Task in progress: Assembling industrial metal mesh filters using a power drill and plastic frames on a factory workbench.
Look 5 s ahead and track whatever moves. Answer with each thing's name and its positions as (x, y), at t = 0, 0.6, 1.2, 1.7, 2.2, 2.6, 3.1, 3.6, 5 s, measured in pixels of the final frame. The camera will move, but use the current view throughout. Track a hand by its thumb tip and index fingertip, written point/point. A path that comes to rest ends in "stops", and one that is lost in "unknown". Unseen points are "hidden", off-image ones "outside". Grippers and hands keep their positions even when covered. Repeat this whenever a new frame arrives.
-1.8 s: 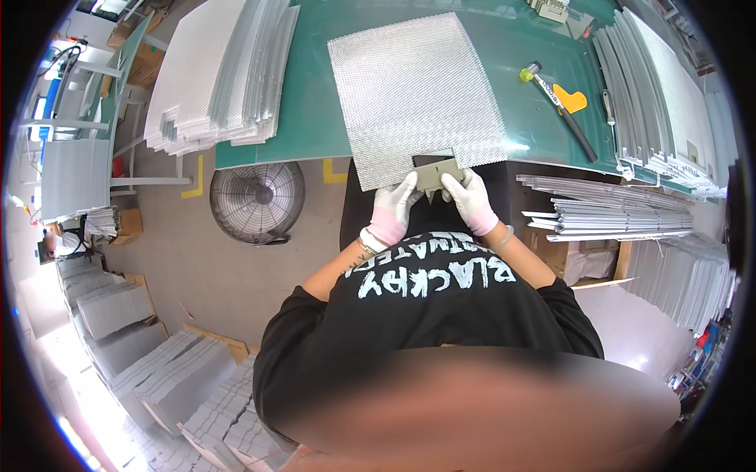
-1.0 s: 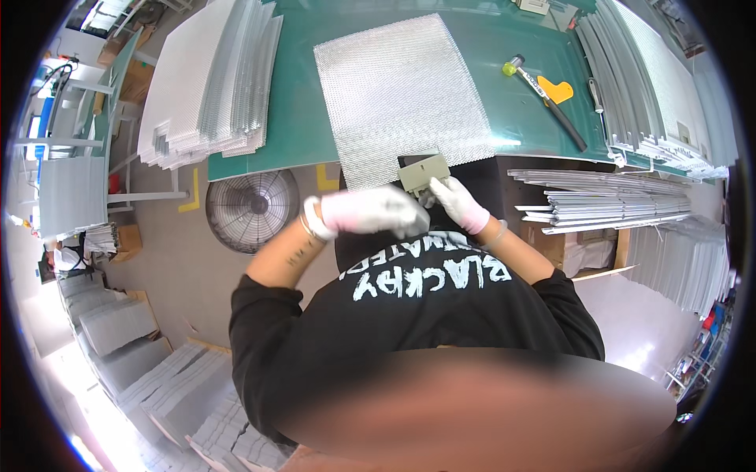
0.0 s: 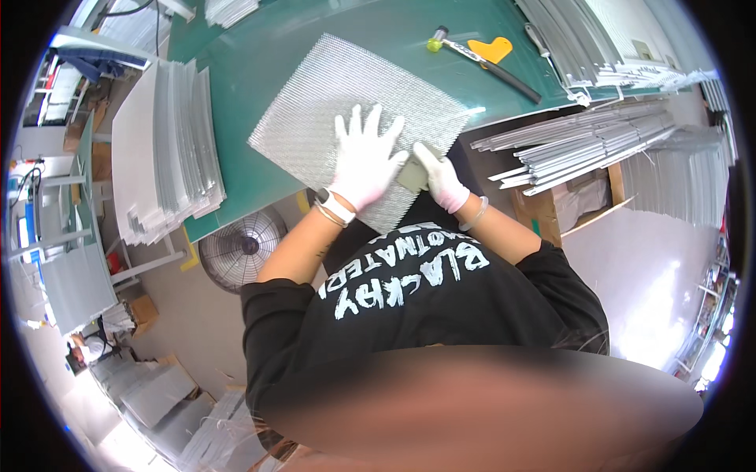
silver metal mesh sheet: (358, 124) (334, 81) (334, 81) (334, 81) (340, 71) (328, 107) (286, 62) (287, 57) (294, 70)
olive-grey plastic latch: (416, 172) (359, 128) (359, 128) (359, 128) (366, 116) (324, 170) (295, 109) (297, 104) (320, 109)
bendable silver frame strip: hidden (534, 163) (405, 240) (411, 238) (429, 220) (425, 223) (438, 206) (434, 205) (468, 195)
left hand: (403, 153)/(399, 117) (425, 214)/(430, 201) (184, 265)/(222, 256) (305, 162)/(257, 149) (268, 89)/(249, 79) (388, 155)/(405, 142) (340, 73)/(359, 65) (342, 70)/(361, 64) (366, 100)/(384, 86)
right hand: (415, 145)/(406, 151) (470, 164)/(469, 160) (620, 148)/(605, 139) (397, 13)/(404, 15) (368, 44)/(380, 32) (405, 117)/(402, 88) (391, 118)/(380, 92) (393, 121)/(384, 92) (362, 64)/(370, 63)

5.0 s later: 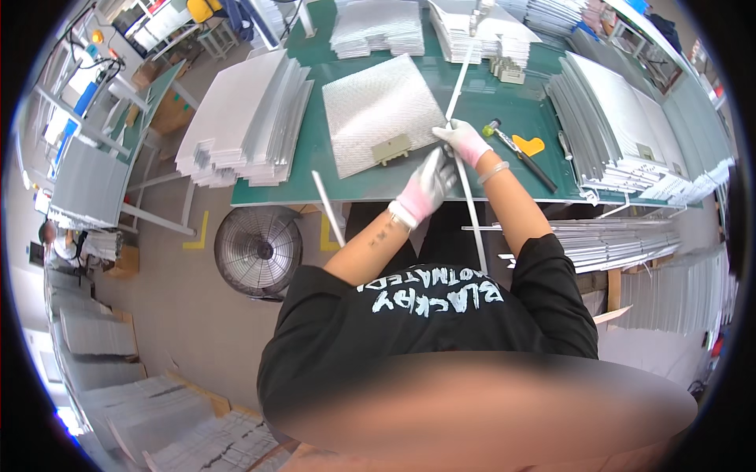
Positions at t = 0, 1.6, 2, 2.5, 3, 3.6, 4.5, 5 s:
silver metal mesh sheet: (380, 113) outside outside (378, 27) (369, 31) (399, 108) (399, 131) (405, 174)
olive-grey plastic latch: (391, 149) (380, 52) (393, 72) (395, 112) (395, 112) (402, 162) (397, 148) (393, 136)
bendable silver frame strip: (481, 260) (402, 179) (402, 164) (402, 163) (406, 162) (403, 171) (396, 143) (393, 129)
left hand: (427, 154)/(443, 149) (292, 83)/(287, 71) (318, 90)/(310, 82) (294, 80)/(291, 69) (297, 88)/(296, 73) (336, 144)/(333, 135) (314, 145)/(320, 113) (282, 207)/(330, 195)
right hand: (431, 129)/(436, 132) (473, 47)/(470, 44) (471, 73)/(469, 64) (479, 65)/(479, 51) (472, 67)/(473, 57) (464, 135)/(465, 121) (499, 112)/(488, 94) (515, 152)/(516, 153)

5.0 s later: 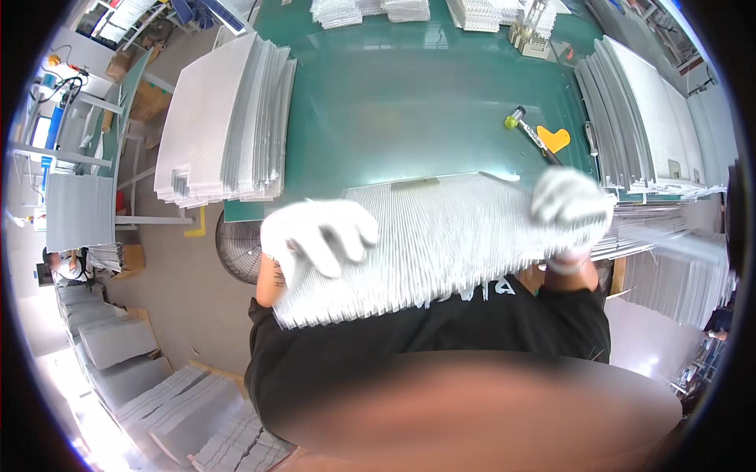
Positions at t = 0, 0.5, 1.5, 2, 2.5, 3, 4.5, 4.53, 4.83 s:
silver metal mesh sheet: (431, 242) (436, 262) (423, 143) (429, 262) (426, 262) (403, 125) (385, 133) (384, 132) (382, 125)
olive-grey plastic latch: (415, 184) hidden hidden (404, 186) (404, 186) (404, 171) (395, 188) (395, 188) (386, 191)
bendable silver frame strip: (416, 179) (442, 168) (410, 179) (405, 175) (404, 176) (404, 175) (396, 196) (395, 196) (388, 200)
left hand: (286, 274)/(340, 258) (417, 215)/(434, 177) (300, 176)/(290, 165) (363, 243)/(385, 207) (357, 209)/(369, 191) (355, 184)/(338, 168) (297, 101)/(257, 86) (296, 100)/(245, 88) (302, 83)/(249, 74)
right hand: (566, 231)/(564, 218) (555, 279)/(551, 261) (541, 112)/(530, 102) (572, 285)/(535, 261) (556, 288)/(531, 264) (538, 84)/(536, 105) (478, 87)/(425, 57) (471, 87)/(413, 55) (462, 74)/(390, 46)

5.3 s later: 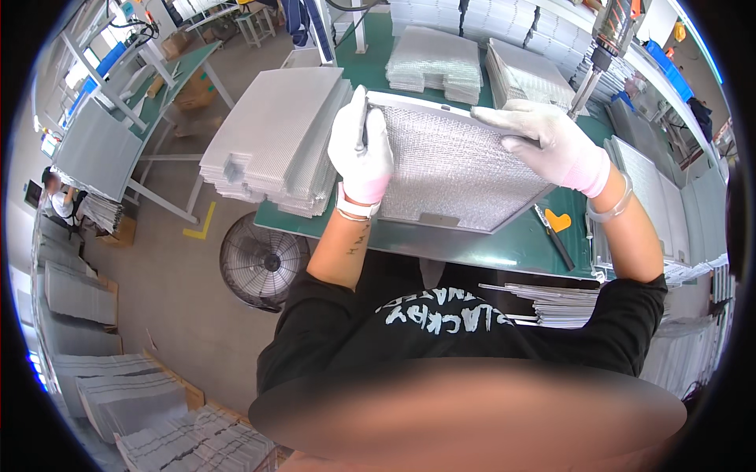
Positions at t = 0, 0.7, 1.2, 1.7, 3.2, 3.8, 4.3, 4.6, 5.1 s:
silver metal mesh sheet: (449, 165) (450, 171) (456, 182) (447, 164) (453, 162) (452, 156) (456, 153) (445, 157) (448, 155)
olive-grey plastic latch: (438, 219) (445, 219) (452, 224) (451, 215) (398, 144) (396, 140) (404, 135) (406, 134) (413, 132)
bendable silver frame strip: (437, 227) (443, 226) (450, 231) (450, 222) (386, 139) (385, 135) (393, 129) (395, 127) (403, 124)
power drill with grey screw feeder: (608, 35) (608, 35) (608, 35) (608, 35) (608, 35) (594, 96) (606, 97) (571, 94) (553, 117)
left hand: (372, 114)/(361, 88) (377, 118)/(367, 95) (381, 124)/(376, 109) (365, 112)/(360, 91) (546, 190)/(556, 150) (549, 172)/(538, 175) (550, 174)/(549, 172) (547, 179)/(546, 172) (546, 189)/(540, 178)
right hand: (513, 143)/(475, 111) (507, 142)/(473, 116) (442, 130)/(433, 111) (508, 122)/(514, 83) (564, 263)/(562, 238) (622, 8)/outside (643, 43)/(627, 48) (604, 37)/(572, 34) (591, 57)/(563, 34)

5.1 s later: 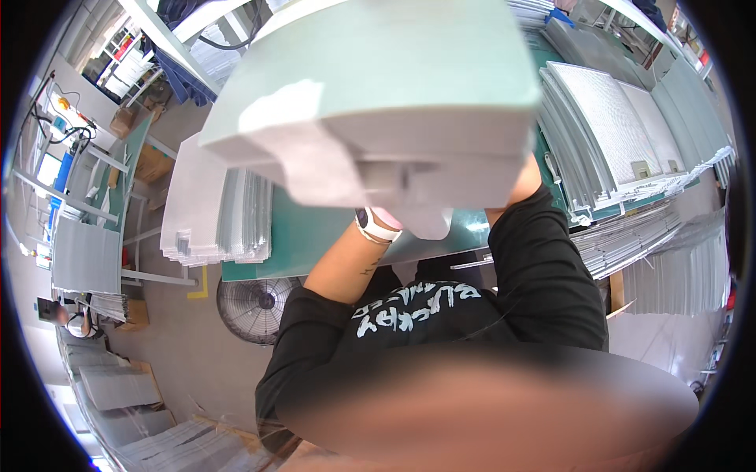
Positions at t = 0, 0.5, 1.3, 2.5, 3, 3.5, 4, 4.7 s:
silver metal mesh sheet: (329, 176) (327, 175) (409, 267) (364, 270) (416, 272) (371, 191) (509, 206) (595, 111)
olive-grey plastic latch: (284, 172) (286, 170) (399, 229) hidden (421, 238) (355, 105) (599, 197) (634, 159)
bendable silver frame strip: (271, 169) (273, 165) (401, 216) (358, 254) (412, 225) (349, 89) (614, 185) (639, 167)
power drill with grey screw feeder: (378, 106) (407, 57) (399, 94) (474, 194) (475, 58) (493, 34) (391, 35) (391, 35)
silver metal mesh sheet: (194, 195) (194, 195) (194, 195) (194, 195) (194, 195) (194, 195) (194, 195) (145, 170)
left hand: (459, 164)/(446, 155) (433, 203)/(425, 191) (388, 233)/(366, 227) (442, 288)/(434, 265) (408, 232)/(391, 221) (344, 111)/(327, 105) (235, 217)/(208, 200) (112, 214)/(120, 204)
right hand: outside outside outside (501, 187)/(431, 129) outside (471, 44)/outside (610, 222)/(621, 183) (627, 170)/(648, 165)

